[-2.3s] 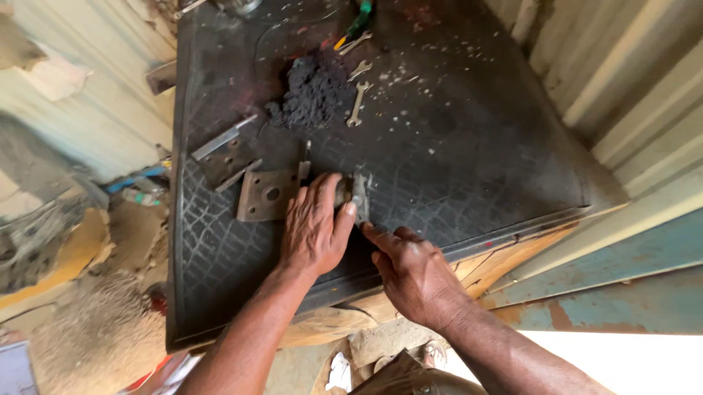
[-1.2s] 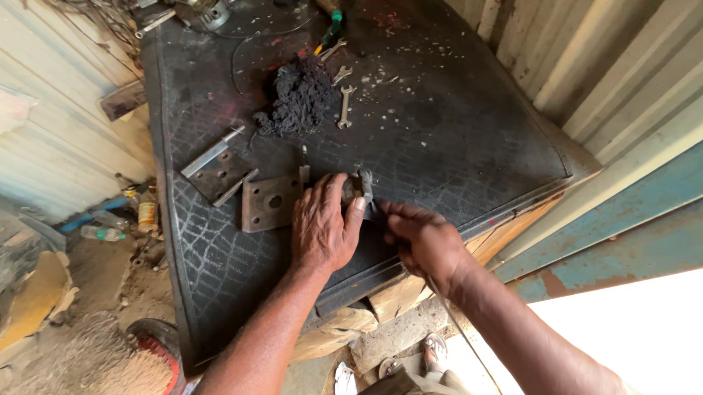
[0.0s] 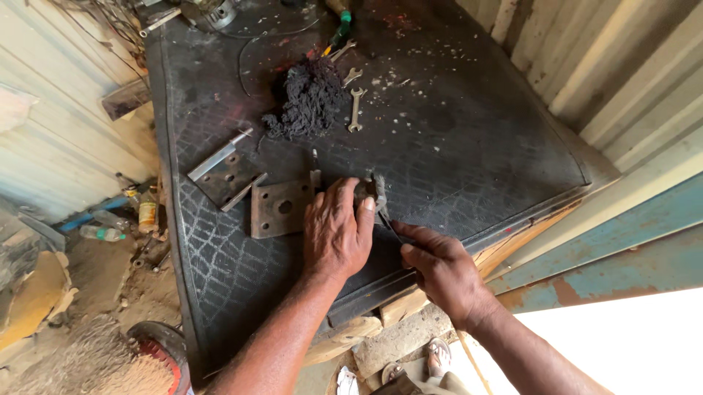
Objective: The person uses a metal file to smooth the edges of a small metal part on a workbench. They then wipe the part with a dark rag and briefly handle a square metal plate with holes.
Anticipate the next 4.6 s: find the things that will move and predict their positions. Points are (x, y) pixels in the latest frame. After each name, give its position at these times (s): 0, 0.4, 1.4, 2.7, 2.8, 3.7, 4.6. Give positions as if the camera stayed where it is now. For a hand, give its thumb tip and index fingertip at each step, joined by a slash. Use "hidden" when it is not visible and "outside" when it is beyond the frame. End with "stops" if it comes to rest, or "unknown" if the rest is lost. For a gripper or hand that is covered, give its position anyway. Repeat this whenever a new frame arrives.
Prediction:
long flat metal file blade: (431, 280) (464, 307) (465, 300) (474, 300) (449, 300) (419, 295) (465, 293)
right hand: (407, 249)/(395, 230) (411, 258)/(401, 231) (427, 240)/(431, 206) (422, 234)/(409, 203) (411, 234)/(401, 208) (412, 237)/(399, 209) (422, 219)/(415, 187)

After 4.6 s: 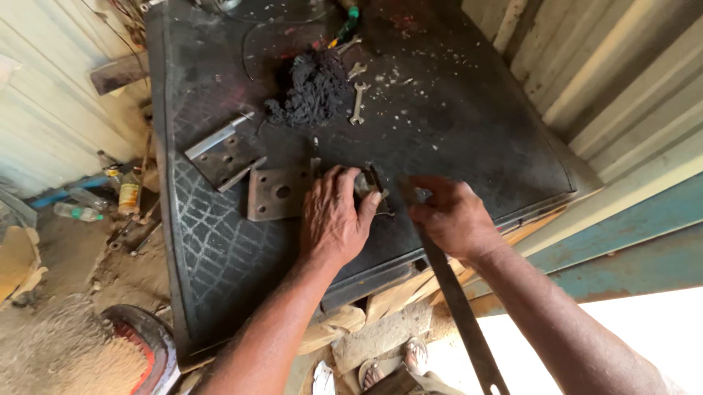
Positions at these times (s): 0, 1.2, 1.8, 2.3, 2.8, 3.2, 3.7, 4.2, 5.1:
small grey metal part: (370, 185) (370, 197) (366, 201) (365, 194) (307, 217) (390, 198) (374, 208) (383, 196) (383, 210)
long flat metal file blade: (451, 287) (487, 242) (476, 239) (476, 219) (483, 283) (516, 285) (500, 258) (493, 245) (478, 272)
left hand: (376, 194)/(356, 169) (364, 214)/(340, 181) (357, 221)/(346, 186) (357, 201)/(344, 179) (301, 234)/(276, 209) (373, 203)/(368, 180) (372, 229)/(343, 176) (378, 220)/(369, 145) (395, 245)/(369, 178)
right hand: (416, 214)/(410, 183) (463, 185)/(452, 165) (443, 200)/(428, 175) (442, 194)/(434, 173) (437, 224)/(448, 209) (497, 248)/(504, 234) (479, 220)/(483, 209) (468, 224)/(471, 206) (441, 252)/(427, 223)

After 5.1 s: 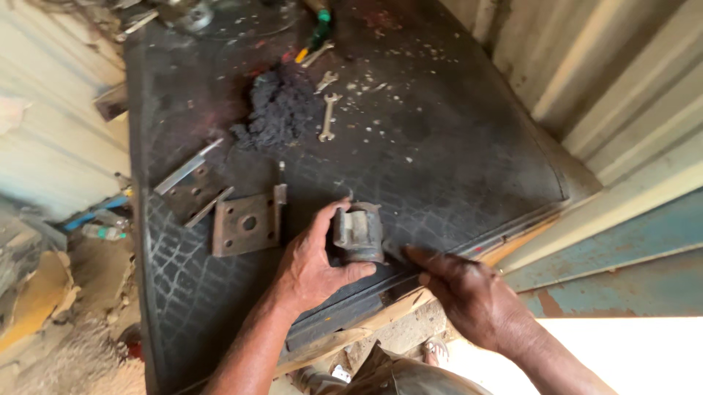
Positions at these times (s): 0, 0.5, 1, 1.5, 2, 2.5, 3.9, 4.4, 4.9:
long flat metal file blade: (461, 296) (387, 237) (386, 230) (469, 330) (448, 270) (388, 218) (396, 256) (430, 244) (502, 248)
left hand: (372, 269)/(342, 199) (370, 258)/(339, 198) (373, 261)/(340, 196) (377, 266)/(342, 200) (380, 266)/(340, 197) (381, 267)/(344, 197) (377, 256)/(336, 193) (357, 250)/(325, 190) (371, 253)/(329, 188)
right hand: (420, 276)/(407, 244) (403, 259)/(391, 229) (406, 251)/(392, 224) (409, 277)/(398, 250) (450, 278)/(434, 242) (414, 254)/(396, 216) (421, 280)/(390, 245) (437, 253)/(421, 227) (420, 258)/(399, 226)

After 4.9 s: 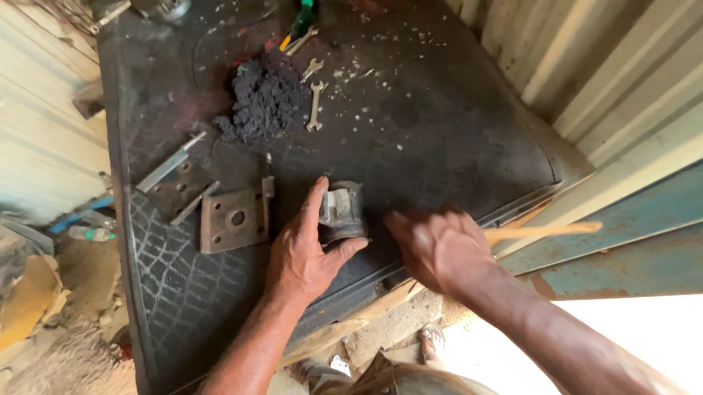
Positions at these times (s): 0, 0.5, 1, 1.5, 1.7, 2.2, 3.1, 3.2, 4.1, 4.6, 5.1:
long flat metal file blade: (494, 234) (486, 203) (499, 227) (491, 225) (477, 214) (485, 236) (480, 236) (481, 237) (476, 230) (477, 240) (448, 246)
left hand: (364, 244)/(319, 180) (366, 250)/(321, 183) (350, 253)/(314, 181) (358, 245)/(316, 197) (344, 244)/(309, 193) (357, 236)/(320, 193) (362, 234)/(324, 191) stops
right hand: (413, 247)/(392, 215) (392, 208)/(388, 189) (411, 210)/(417, 202) (412, 209)/(413, 192) (414, 211)/(401, 180) (402, 226)/(387, 202) (393, 221)/(381, 196) (391, 221)/(380, 198) (385, 220)/(373, 197) (385, 220)/(372, 198) (414, 229)/(403, 202)

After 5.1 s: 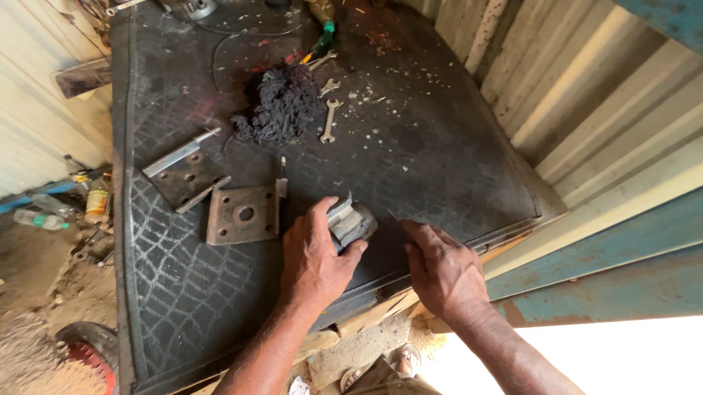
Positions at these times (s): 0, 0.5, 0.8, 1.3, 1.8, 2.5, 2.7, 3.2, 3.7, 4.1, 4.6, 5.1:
small grey metal part: (351, 223) (351, 223) (349, 223) (352, 221) (351, 222) (354, 230) (351, 230) (340, 227) (335, 228) (332, 225) stops
long flat metal file blade: (439, 263) (376, 219) (367, 217) (423, 278) (418, 296) (433, 264) (433, 265) (412, 262) (420, 278) (414, 281) (408, 275) (412, 288)
left hand: (361, 243)/(333, 198) (364, 241)/(335, 198) (365, 242)/(336, 199) (368, 241)/(338, 197) (366, 240)/(338, 196) (356, 254)/(343, 207) (350, 252)/(345, 213) (344, 249)/(327, 210) (344, 248)/(322, 209) (342, 244)/(318, 205) stops
right hand: (410, 244)/(402, 218) (385, 236)/(377, 209) (386, 242)/(374, 216) (382, 223)/(366, 200) (383, 231)/(372, 207) (429, 204)/(423, 184) (428, 208)/(422, 182) (401, 212)/(401, 209) (381, 235)/(368, 201) (369, 231)/(356, 197) (364, 223)/(351, 192) (369, 233)/(355, 199)

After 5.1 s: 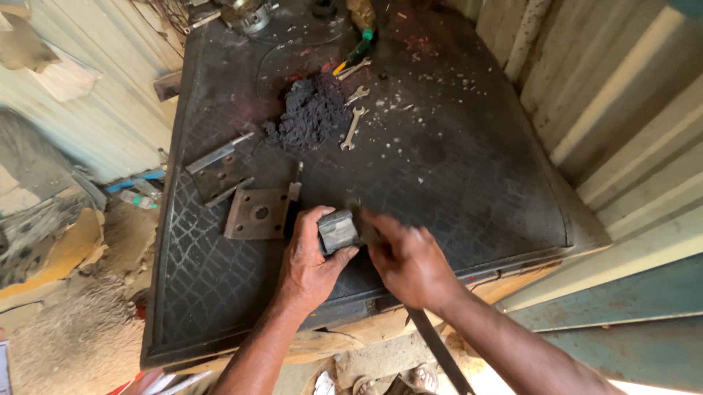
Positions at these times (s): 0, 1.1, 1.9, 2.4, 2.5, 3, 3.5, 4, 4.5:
small grey metal part: (339, 230) (341, 225) (341, 225) (349, 232) (343, 233) (347, 237) (351, 243) (357, 226) (345, 222)
long flat metal file blade: (413, 304) (405, 299) (420, 301) (441, 277) (437, 265) (434, 257) (434, 257) (434, 253) (441, 254)
left hand: (353, 248)/(330, 208) (355, 242)/(331, 204) (354, 244)/(328, 206) (354, 250)/(333, 209) (352, 252)/(332, 210) (360, 263)/(337, 222) (366, 269)/(343, 234) (352, 244)/(357, 180) (357, 255)/(331, 189)
right hand: (375, 243)/(364, 207) (367, 244)/(356, 204) (375, 242)/(357, 205) (398, 219)/(388, 192) (403, 204)/(399, 181) (413, 212)/(412, 186) (413, 212)/(411, 190) (422, 206)/(421, 183) (427, 194)/(424, 189)

